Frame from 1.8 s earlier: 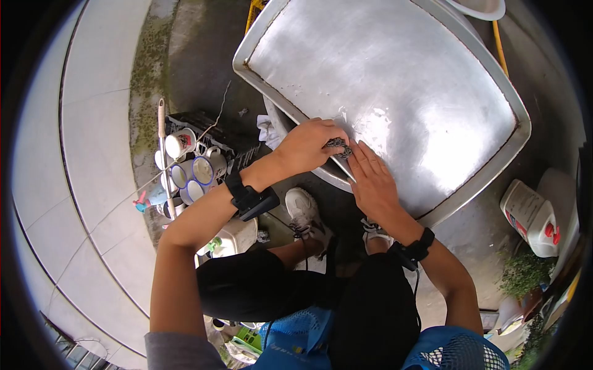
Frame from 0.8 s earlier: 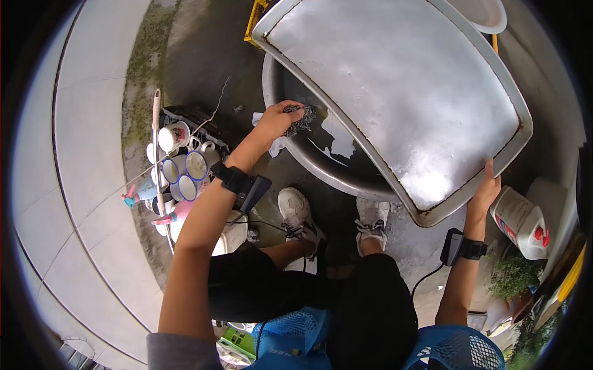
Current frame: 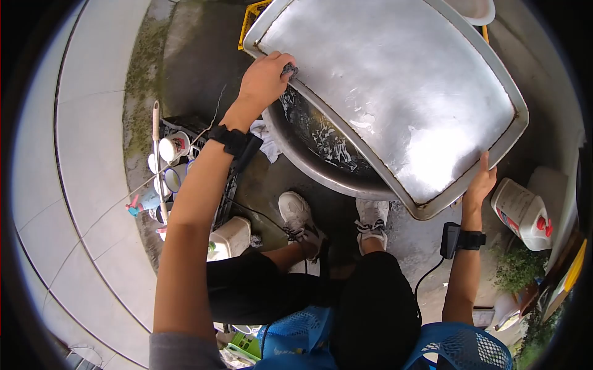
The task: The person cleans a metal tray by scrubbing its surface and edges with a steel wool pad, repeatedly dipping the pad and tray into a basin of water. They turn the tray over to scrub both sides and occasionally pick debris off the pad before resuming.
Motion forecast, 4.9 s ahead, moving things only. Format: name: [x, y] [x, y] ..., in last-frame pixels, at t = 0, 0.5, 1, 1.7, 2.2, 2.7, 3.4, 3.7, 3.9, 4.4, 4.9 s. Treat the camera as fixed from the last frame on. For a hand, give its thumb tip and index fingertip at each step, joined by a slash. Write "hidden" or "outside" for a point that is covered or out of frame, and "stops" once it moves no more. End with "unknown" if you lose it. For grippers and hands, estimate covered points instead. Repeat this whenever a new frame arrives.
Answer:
large rectangular metal tray: [394, 91] [393, 90] [394, 94] [386, 72] [386, 72] [386, 72] [386, 72] [386, 72] [386, 72] [394, 76] [393, 76]
steel wool pad: [289, 71] [305, 83] [299, 127] [298, 116] [410, 116] [370, 122] [193, 149] [258, 161] [260, 165] [265, 176] [265, 176]
left hand: [291, 73]/[293, 65] [310, 85]/[312, 77] [303, 131]/[307, 121] [301, 117]/[298, 112] [386, 113]/[392, 95] [353, 116]/[355, 104] [197, 148]/[184, 142] [262, 171]/[251, 157] [265, 159]/[258, 153] [313, 127]/[316, 130] [308, 126]/[309, 117]
right hand: [486, 152]/[483, 151] [486, 152]/[485, 151] [488, 151]/[487, 150] [495, 164]/[512, 159] [413, 120]/[413, 90] [374, 125]/[374, 103] [418, 123]/[417, 100] [453, 128]/[454, 107] [499, 142]/[510, 130] [494, 157]/[499, 156] [450, 160]/[454, 141]

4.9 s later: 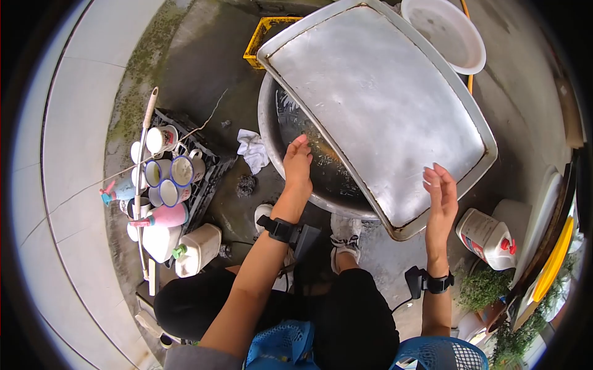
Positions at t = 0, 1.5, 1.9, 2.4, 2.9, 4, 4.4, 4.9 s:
large rectangular metal tray: [380, 111] [380, 111] [383, 110] [349, 104] [276, 77] [355, 90] [387, 105] [350, 90]
left hand: [304, 142]/[305, 135] [305, 124]/[292, 119] [325, 117]/[319, 128] [285, 127]/[285, 139] [224, 119]/[222, 146] [295, 134]/[294, 141] [325, 146]/[326, 155] [296, 140]/[298, 149]
right hand: [430, 183]/[434, 168] [471, 191]/[480, 191] [450, 190]/[444, 195] [447, 186]/[437, 189] [388, 161]/[378, 163] [472, 159]/[464, 159] [498, 189]/[489, 186] [469, 181]/[461, 179]

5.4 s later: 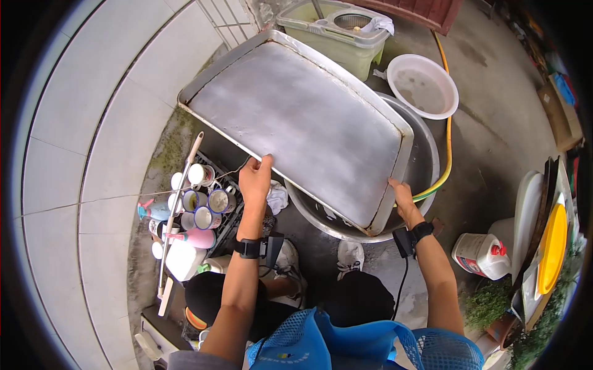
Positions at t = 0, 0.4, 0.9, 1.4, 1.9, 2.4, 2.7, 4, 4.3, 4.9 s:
large rectangular metal tray: [298, 125] [281, 116] [292, 88] [297, 89] [357, 161] [365, 167] [368, 168] [368, 161] stops
steel wool pad: [269, 223] [269, 223] [269, 223] [269, 223] [269, 223] [269, 223] [269, 223] [275, 199] [263, 174] [266, 178]
left hand: [267, 156]/[265, 166] [256, 144]/[250, 154] [286, 133]/[271, 126] [291, 133]/[278, 132] [327, 198]/[320, 203] [348, 205]/[344, 208] [354, 206]/[354, 214] [274, 195]/[270, 193] [263, 171]/[261, 172] [258, 169]/[253, 170]
right hand: [390, 179]/[388, 181] [365, 181]/[363, 184] [340, 184]/[334, 185] [368, 185]/[364, 184] [444, 195]/[444, 192] [448, 195]/[449, 193] [453, 188]/[460, 185] [365, 202]/[358, 201] [371, 196]/[365, 196] [374, 192]/[360, 198]

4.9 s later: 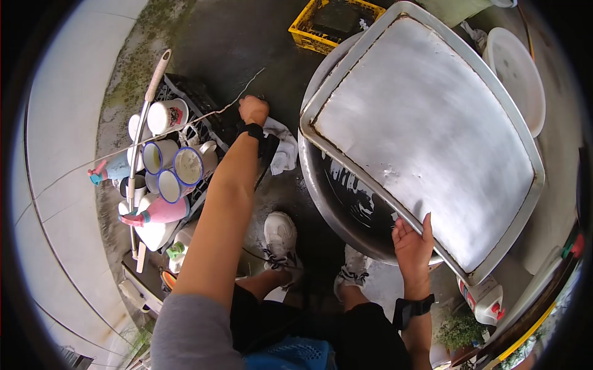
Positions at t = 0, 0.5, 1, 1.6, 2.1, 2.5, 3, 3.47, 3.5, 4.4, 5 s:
steel wool pad: [269, 132] [275, 156] [374, 233] [373, 214] [375, 225] [374, 230] [427, 194] [445, 180] [447, 178] [442, 179] [442, 179]
small gray scrap: hidden hidden hidden hidden hidden [374, 209] [281, 83] [208, 68] [217, 74] hidden hidden
left hand: [260, 101]/[252, 100] [271, 159]/[276, 138] [373, 248]/[387, 216] [362, 213]/[361, 199] [374, 221]/[374, 211] [369, 201]/[367, 201] [270, 80]/[276, 78] [203, 71]/[208, 67] [213, 76]/[218, 73] [270, 123]/[289, 124] [278, 133]/[286, 127]
right hand: [431, 215]/[409, 213] [394, 223]/[364, 213] [384, 240]/[376, 219] [371, 232]/[380, 208] [373, 237]/[382, 216] [370, 247]/[383, 220] [424, 212]/[443, 186] [440, 200]/[460, 185] [426, 204]/[442, 188] [291, 155]/[279, 142] [369, 191]/[366, 184]

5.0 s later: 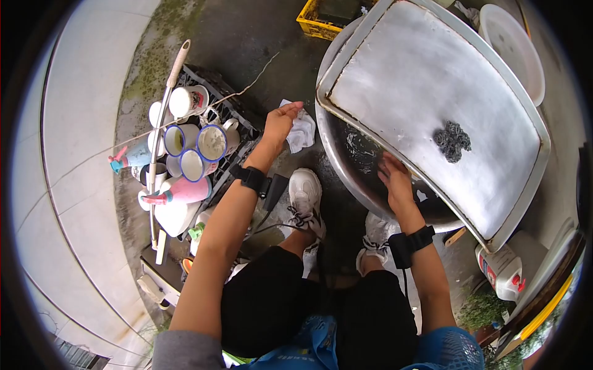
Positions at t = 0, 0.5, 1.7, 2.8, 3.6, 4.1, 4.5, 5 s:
small gray scrap: hidden hidden [360, 141] [370, 136] [372, 142] [369, 141] [367, 127] [365, 133]
left hand: [296, 108]/[302, 104] [305, 129]/[307, 113] [348, 136]/[346, 127] [362, 143]/[365, 134] [357, 145]/[365, 135] [353, 145]/[361, 135] [349, 127]/[357, 121] [356, 131]/[363, 134]
right hand: [385, 158]/[381, 153] [330, 126]/[314, 120] [371, 146]/[369, 141] [386, 141]/[376, 137] [377, 152]/[378, 144] [376, 153]/[374, 142] [386, 147]/[381, 133] [413, 125]/[404, 140]

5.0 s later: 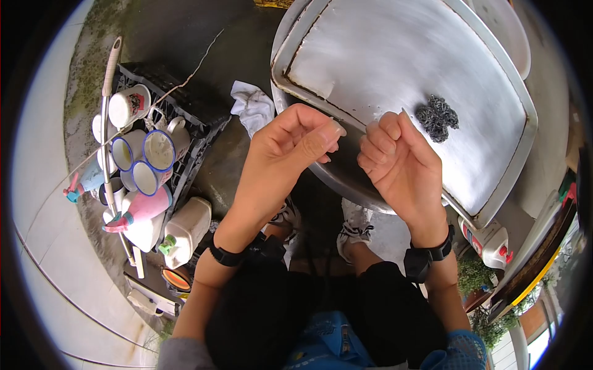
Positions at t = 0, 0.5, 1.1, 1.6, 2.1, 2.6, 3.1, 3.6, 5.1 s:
large rectangular metal tray: [410, 85] [410, 85] [410, 85] [410, 85] [410, 85] [410, 85] [410, 85] [410, 85] [398, 66]
steel wool pad: [436, 117] [436, 117] [436, 117] [436, 117] [436, 117] [436, 117] [431, 117] [378, 125] [321, 95]
small gray scrap: [340, 129] [350, 135] [362, 143] hidden hidden hidden hidden hidden hidden
left hand: [328, 129]/[338, 129] [339, 134]/[338, 147] [347, 149]/[352, 135] [332, 150]/[335, 144] [345, 145]/[346, 137] [315, 90]/[316, 81] [253, 81]/[248, 79] [250, 75]/[250, 78] [281, 82]/[278, 93]
right hand: [404, 114]/[393, 134] [400, 115]/[405, 144] [374, 152]/[390, 114] [385, 149]/[390, 125] [365, 169]/[372, 171] [477, 106]/[472, 100] [431, 138]/[433, 102] [373, 132]/[369, 107] [330, 93]/[326, 87]

